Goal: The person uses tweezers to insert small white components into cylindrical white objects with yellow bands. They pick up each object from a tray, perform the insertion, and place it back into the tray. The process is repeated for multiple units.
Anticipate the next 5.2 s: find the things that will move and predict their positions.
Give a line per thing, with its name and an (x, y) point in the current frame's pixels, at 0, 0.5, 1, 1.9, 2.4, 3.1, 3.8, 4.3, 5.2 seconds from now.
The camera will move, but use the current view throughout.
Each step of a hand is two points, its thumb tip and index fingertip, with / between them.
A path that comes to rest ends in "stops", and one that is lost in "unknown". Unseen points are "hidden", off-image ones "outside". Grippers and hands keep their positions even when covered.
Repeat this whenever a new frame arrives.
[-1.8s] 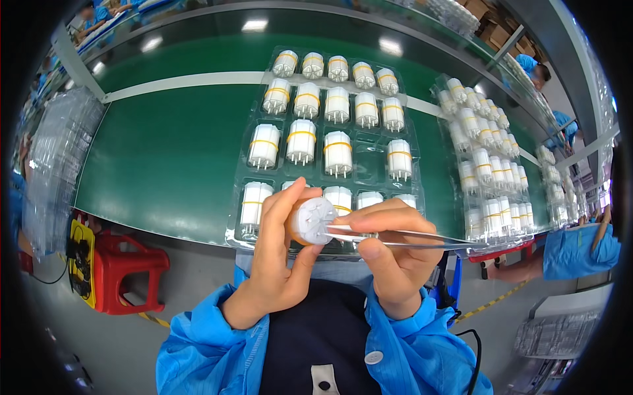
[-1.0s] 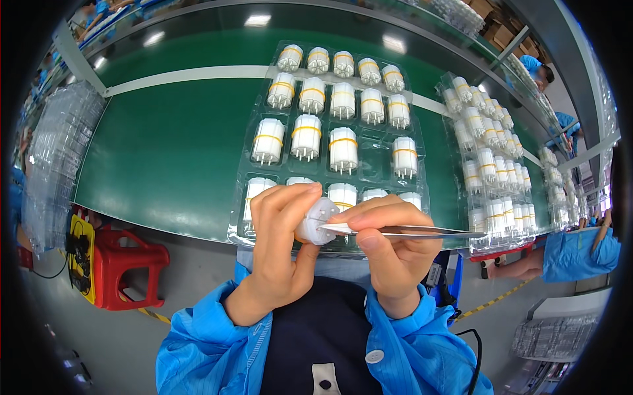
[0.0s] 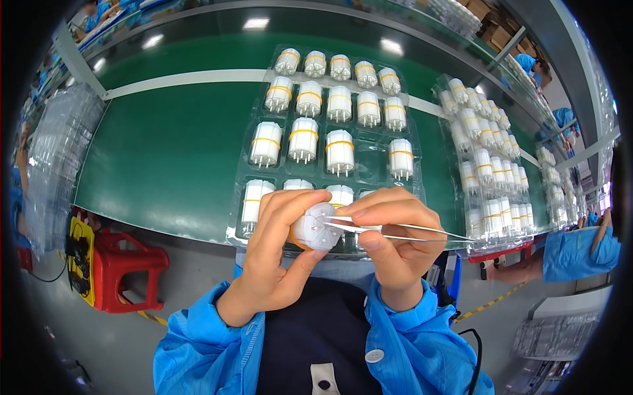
metal tweezers with white tips: (396, 230) (392, 232) (392, 231) (392, 232) (398, 211) (430, 254) (423, 203) (459, 202) (472, 210)
white cylindrical bundle with yellow band: (315, 227) (315, 229) (311, 230) (312, 230) (301, 225) (333, 249) (334, 241) (332, 237) (382, 134)
left hand: (322, 252)/(320, 195) (322, 253)/(319, 197) (319, 255)/(316, 198) (304, 250)/(317, 200) (309, 258)/(311, 189) (348, 282)/(343, 218) (337, 266)/(342, 210) (350, 271)/(322, 177) (385, 149)/(381, 122)
right hand: (351, 234)/(355, 214) (344, 235)/(347, 216) (342, 232)/(343, 216) (335, 227)/(336, 216) (351, 213)/(350, 191) (374, 250)/(381, 235) (362, 223)/(361, 215) (446, 197)/(432, 184) (457, 197)/(454, 192)

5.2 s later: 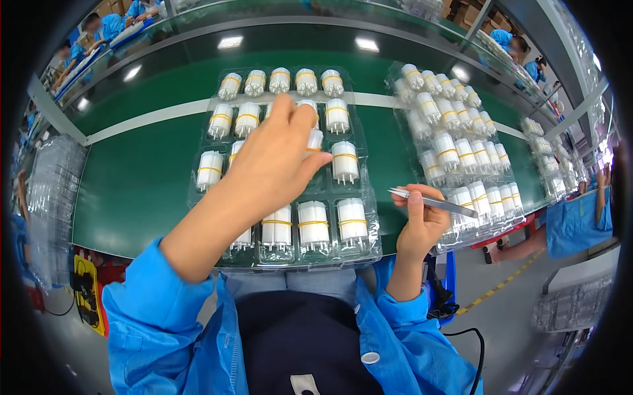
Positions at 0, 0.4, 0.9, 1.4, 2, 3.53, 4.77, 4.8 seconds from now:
metal tweezers with white tips: (435, 202) (431, 217) (414, 234) (333, 259) (301, 252) stops
white cylindrical bundle with yellow band: (313, 141) (309, 152) (304, 165) stops
white cylindrical bundle with yellow band: (344, 161) (344, 161) (328, 151) (251, 242) (249, 242) (250, 257) (248, 241) (248, 242)
left hand: (317, 157)/(307, 130) (341, 158)/(324, 137) (342, 185)/(321, 111) (268, 260)/(247, 213) (261, 261)/(245, 209) (265, 280)/(260, 224) (267, 258)/(248, 216) (269, 259)/(248, 215)
right hand: (414, 191)/(411, 186) (415, 206)/(411, 199) (396, 215)/(399, 202) (293, 265)/(292, 242) (260, 259)/(257, 237) (268, 266)/(260, 247) (270, 258)/(262, 238) (264, 259)/(257, 240)

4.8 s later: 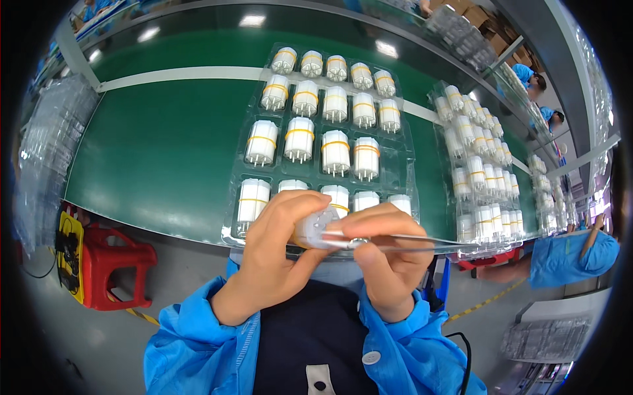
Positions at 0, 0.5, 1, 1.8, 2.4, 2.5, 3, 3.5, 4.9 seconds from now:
metal tweezers with white tips: (400, 242) (400, 229) (399, 236) (394, 243) (400, 234) (400, 235) (399, 235) (407, 228) (397, 228)
left hand: (327, 246)/(328, 199) (317, 239)/(320, 193) stops
right hand: (350, 246)/(346, 226) (354, 229)/(354, 215) (349, 234)/(350, 223) (337, 233)/(338, 222) (349, 237)/(350, 221) (348, 236)/(351, 221) (345, 234)/(342, 223) (349, 227)/(349, 218) (350, 232)/(349, 219)

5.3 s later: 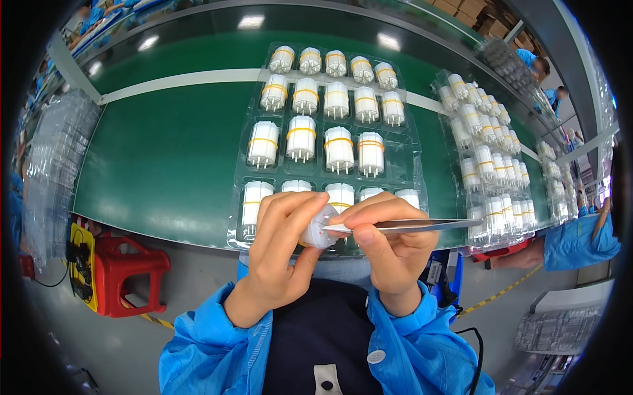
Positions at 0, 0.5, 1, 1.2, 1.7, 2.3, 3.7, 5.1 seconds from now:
metal tweezers with white tips: (401, 226) (401, 229) (400, 227) (401, 226) (402, 226) (393, 243) (397, 233) (399, 231)
left hand: (317, 244)/(326, 198) (320, 249)/(325, 198) (323, 253)/(323, 200) (322, 253)/(324, 201) (321, 251)/(321, 204) (329, 245)/(311, 197) (316, 240)/(320, 202) (322, 251)/(322, 206)
right hand: (347, 231)/(348, 218) (351, 236)/(352, 216) (348, 232)/(347, 216) (350, 230)/(351, 215) (350, 227)/(350, 215) (348, 250)/(345, 228) (350, 236)/(348, 222) (352, 233)/(351, 219)

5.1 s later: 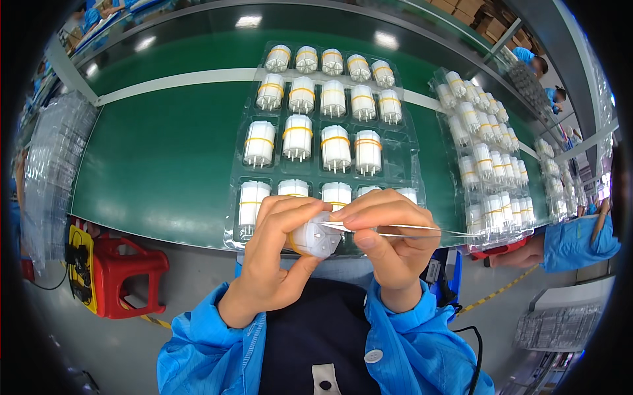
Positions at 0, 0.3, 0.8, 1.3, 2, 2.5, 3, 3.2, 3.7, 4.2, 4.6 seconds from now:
metal tweezers with white tips: (398, 230) (402, 223) (401, 215) (399, 222) (401, 219) (397, 231) (396, 229) (395, 230) (402, 221) (398, 223) (396, 233)
white cylindrical bundle with yellow band: (314, 234) (313, 234) (313, 235) (312, 231) (317, 225) (310, 224) (309, 223) (309, 222) (309, 223) (310, 227) (309, 229)
left hand: (320, 251)/(319, 205) (318, 248)/(318, 205) (321, 254)/(318, 207) (316, 248)/(318, 202) (324, 248)/(317, 193) (307, 238)/(313, 196) (311, 241)/(314, 196) (309, 241)/(315, 194) (312, 244)/(315, 192) (319, 251)/(318, 199) (312, 245)/(316, 199)
right hand: (349, 233)/(349, 219) (350, 223)/(349, 213) (347, 224)/(349, 215) (337, 226)/(335, 217) (355, 224)/(352, 202) (349, 232)/(348, 216) (348, 233)/(346, 219) (339, 232)/(340, 219) (349, 227)/(350, 209) (344, 227)/(343, 213) (336, 229)/(335, 219)

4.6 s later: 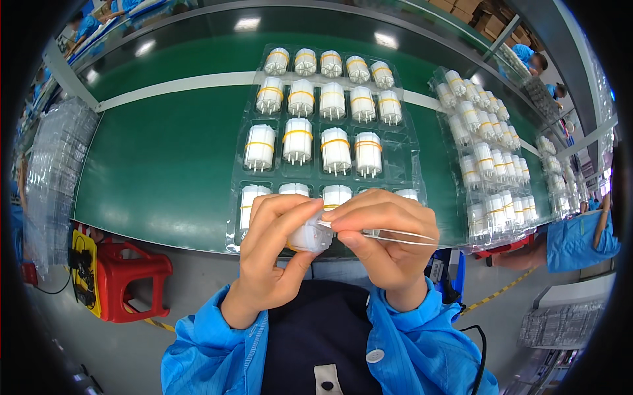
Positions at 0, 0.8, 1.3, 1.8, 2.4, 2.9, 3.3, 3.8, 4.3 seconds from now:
metal tweezers with white tips: (396, 236) (468, 200) (463, 200) (463, 205) (466, 203) (421, 241) (414, 232) stops
white cylindrical bundle with yellow band: (310, 232) (308, 233) (395, 138) (401, 157) stops
white cylindrical bundle with yellow band: (269, 95) (269, 95) (269, 95) (270, 98) (270, 103) (325, 230) (322, 232) (324, 231) (327, 235)
left hand: (314, 248)/(316, 203) (332, 261)/(312, 197) (407, 147)/(389, 122) (344, 99)/(331, 85) (281, 122)/(271, 71) (329, 249)/(330, 199) (315, 246)/(329, 206) (314, 244)/(330, 202) (317, 246)/(334, 203)
right hand: (335, 232)/(334, 223) (457, 192)/(446, 176) (444, 184)/(451, 170) (440, 190)/(448, 176) (449, 192)/(449, 178) (376, 249)/(374, 224) (365, 238)/(365, 218) (366, 233)/(363, 221) (360, 235)/(361, 219)

